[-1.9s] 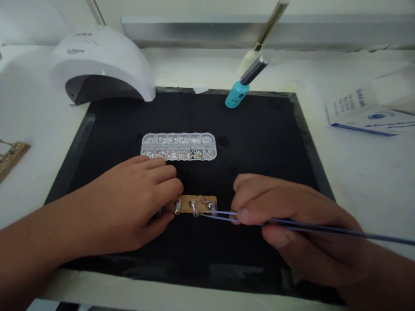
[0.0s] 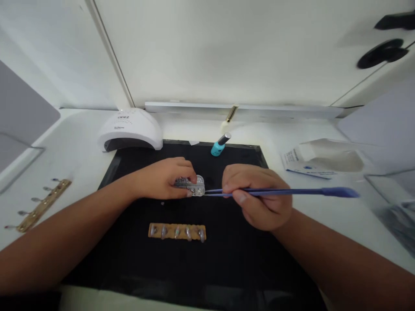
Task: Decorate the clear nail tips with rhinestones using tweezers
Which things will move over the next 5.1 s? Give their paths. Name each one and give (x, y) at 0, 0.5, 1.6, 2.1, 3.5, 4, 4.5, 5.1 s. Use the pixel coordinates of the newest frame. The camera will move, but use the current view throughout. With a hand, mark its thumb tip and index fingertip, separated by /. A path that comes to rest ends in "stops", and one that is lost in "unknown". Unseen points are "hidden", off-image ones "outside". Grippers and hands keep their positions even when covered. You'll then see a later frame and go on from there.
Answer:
long blue-purple tweezers: (272, 192) (235, 189) (222, 190) (220, 188) (220, 190) (221, 190) (223, 190) (244, 196)
left hand: (190, 187)/(194, 184) (192, 178)/(194, 183) stops
right hand: (232, 190)/(226, 194) (209, 190)/(203, 191) (204, 192)/(200, 193) (203, 191)/(199, 192) (203, 193)/(200, 194) (203, 192)/(201, 194) (206, 193)/(202, 193) (215, 198)/(206, 197)

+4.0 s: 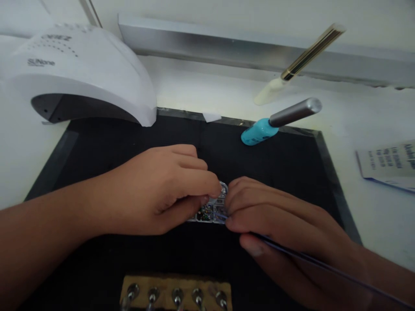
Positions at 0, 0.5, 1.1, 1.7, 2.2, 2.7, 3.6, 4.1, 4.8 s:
left hand: (204, 195)/(209, 206) (203, 195)/(209, 206) (205, 198)/(212, 207) (193, 284)/(208, 241) outside outside outside outside outside

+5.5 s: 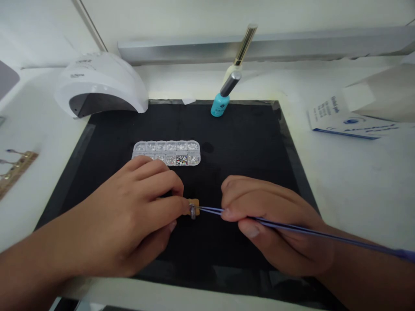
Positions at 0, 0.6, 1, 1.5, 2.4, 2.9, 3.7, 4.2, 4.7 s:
long blue-purple tweezers: (285, 227) (286, 227) (285, 228) (287, 229) (323, 204) hidden (234, 145) (229, 145) (228, 149)
left hand: (174, 214)/(193, 213) (175, 212)/(191, 212) (175, 212)/(190, 212) (174, 213)/(190, 213) (139, 157)/(143, 150) (175, 146)/(185, 145) (184, 141)/(188, 147) stops
right hand: (239, 221)/(223, 225) (237, 219)/(225, 225) (235, 218)/(225, 224) (238, 221)/(225, 226) (265, 197)/(244, 196) unknown

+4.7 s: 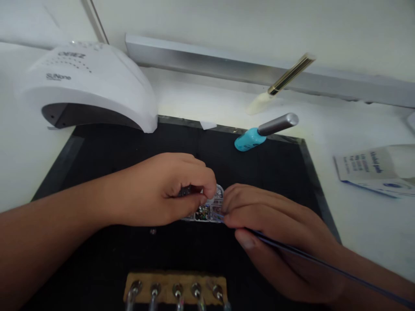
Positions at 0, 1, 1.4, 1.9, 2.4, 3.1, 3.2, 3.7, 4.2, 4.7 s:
long blue-purple tweezers: (292, 251) (290, 245) (288, 245) (287, 243) (285, 242) stops

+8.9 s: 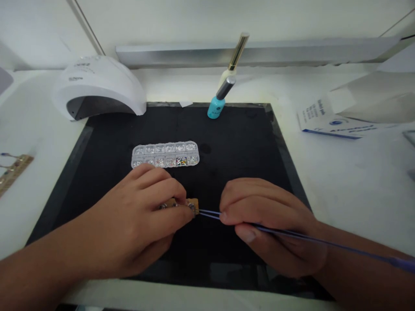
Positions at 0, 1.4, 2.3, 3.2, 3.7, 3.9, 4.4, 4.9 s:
long blue-purple tweezers: (284, 234) (284, 233) (282, 232) (295, 223) (323, 211) hidden (318, 134) (261, 147)
left hand: (176, 217)/(198, 215) (171, 211)/(196, 209) (171, 210)/(194, 210) (163, 201)/(184, 205) (146, 174)/(156, 171) (124, 213)/(147, 211) (183, 151)/(187, 148) (187, 144)/(186, 151)
right hand: (234, 224)/(223, 227) (234, 221)/(224, 228) (238, 220)/(225, 226) (247, 215)/(228, 220) (258, 202)/(242, 205) unknown

